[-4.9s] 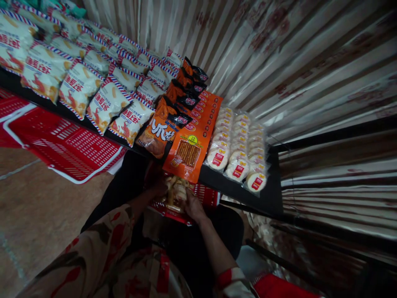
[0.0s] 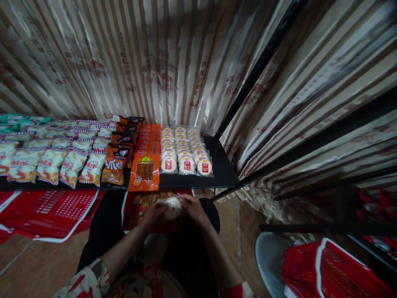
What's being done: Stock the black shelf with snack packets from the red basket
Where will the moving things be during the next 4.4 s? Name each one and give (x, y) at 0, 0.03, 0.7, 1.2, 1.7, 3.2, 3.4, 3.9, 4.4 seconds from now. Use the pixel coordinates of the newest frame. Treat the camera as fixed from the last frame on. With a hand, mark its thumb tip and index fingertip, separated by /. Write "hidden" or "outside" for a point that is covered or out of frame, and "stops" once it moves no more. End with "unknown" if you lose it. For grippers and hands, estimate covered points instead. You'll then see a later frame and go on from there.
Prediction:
round white rice cracker packet with red label: (172, 207) (172, 207) (175, 203) (175, 205) (174, 203) (170, 172) stops
left hand: (169, 205)/(168, 205) (169, 205)/(168, 205) (169, 207)/(169, 202) (164, 212)/(170, 205) (167, 213)/(170, 205) (166, 188)/(170, 178) (167, 187)/(170, 176) (167, 186)/(171, 176) (170, 192)/(174, 185)
right hand: (179, 199)/(177, 200) (179, 199)/(177, 200) (185, 201)/(182, 200) (188, 209)/(187, 207) (193, 205)/(191, 193) (177, 172)/(178, 168) (177, 170)/(177, 165) (176, 175)/(174, 168) (179, 187)/(175, 183)

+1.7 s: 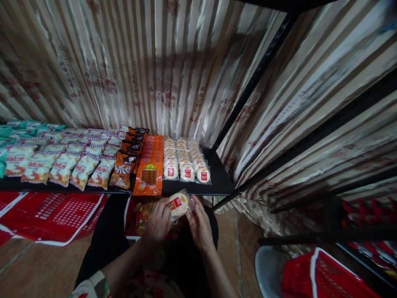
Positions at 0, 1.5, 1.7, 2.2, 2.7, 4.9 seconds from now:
round white rice cracker packet with red label: (178, 204) (172, 179) stops
left hand: (171, 213)/(174, 206) (169, 193)/(173, 184) (170, 192)/(172, 182) (170, 192)/(173, 182) (173, 196)/(176, 191) (160, 216)/(162, 212)
right hand: (195, 206)/(193, 196) (179, 178)/(179, 175) (180, 176)/(179, 172) (178, 181)/(176, 175) (182, 192)/(177, 189) unknown

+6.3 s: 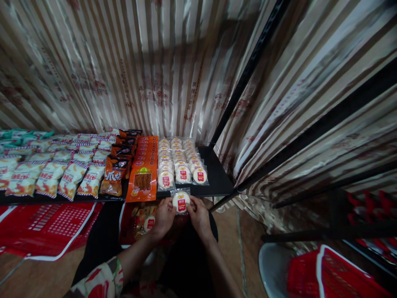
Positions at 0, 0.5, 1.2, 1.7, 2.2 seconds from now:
round white rice cracker packet with red label: (181, 202) (188, 188) (185, 180) stops
left hand: (173, 208)/(175, 203) (179, 193)/(179, 185) (180, 191)/(179, 180) (181, 196)/(187, 187) (183, 195)/(188, 188)
right hand: (189, 205)/(187, 198) (191, 191)/(196, 183) (188, 182)/(193, 176) (189, 186)/(190, 177) (188, 187)/(187, 178)

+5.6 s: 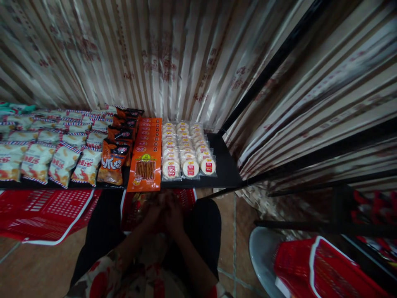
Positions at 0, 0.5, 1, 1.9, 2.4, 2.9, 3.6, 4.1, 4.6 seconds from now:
round white rice cracker packet with red label: hidden (167, 205) (166, 217) (195, 199) (206, 189) (214, 177) (211, 173) (210, 170) (209, 169)
left hand: (165, 202)/(166, 201) (166, 203)/(167, 206) (172, 216)/(176, 216) (192, 201)/(192, 199) (201, 187)/(203, 182) (209, 178)/(211, 170) (209, 178)/(207, 166) (209, 179)/(212, 171) (208, 180)/(211, 172)
right hand: (168, 211)/(165, 199) (176, 210)/(174, 200) (171, 221)/(166, 202) (199, 200)/(199, 193) (208, 197)/(217, 183) (213, 182)/(227, 172) (212, 176)/(221, 167) (211, 174)/(220, 165) (211, 173)/(219, 163)

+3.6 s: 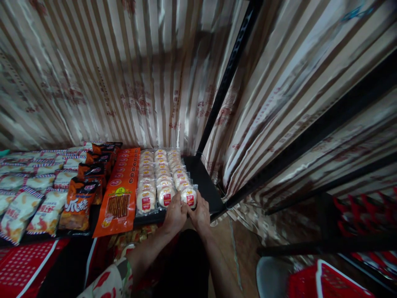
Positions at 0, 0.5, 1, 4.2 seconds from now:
left hand: (183, 205)/(181, 192) (182, 207)/(186, 197) (182, 208)/(186, 198) (122, 251)/(125, 244)
right hand: (187, 202)/(196, 190) (186, 200)/(195, 188) (186, 199)/(194, 187) (138, 242)/(138, 241)

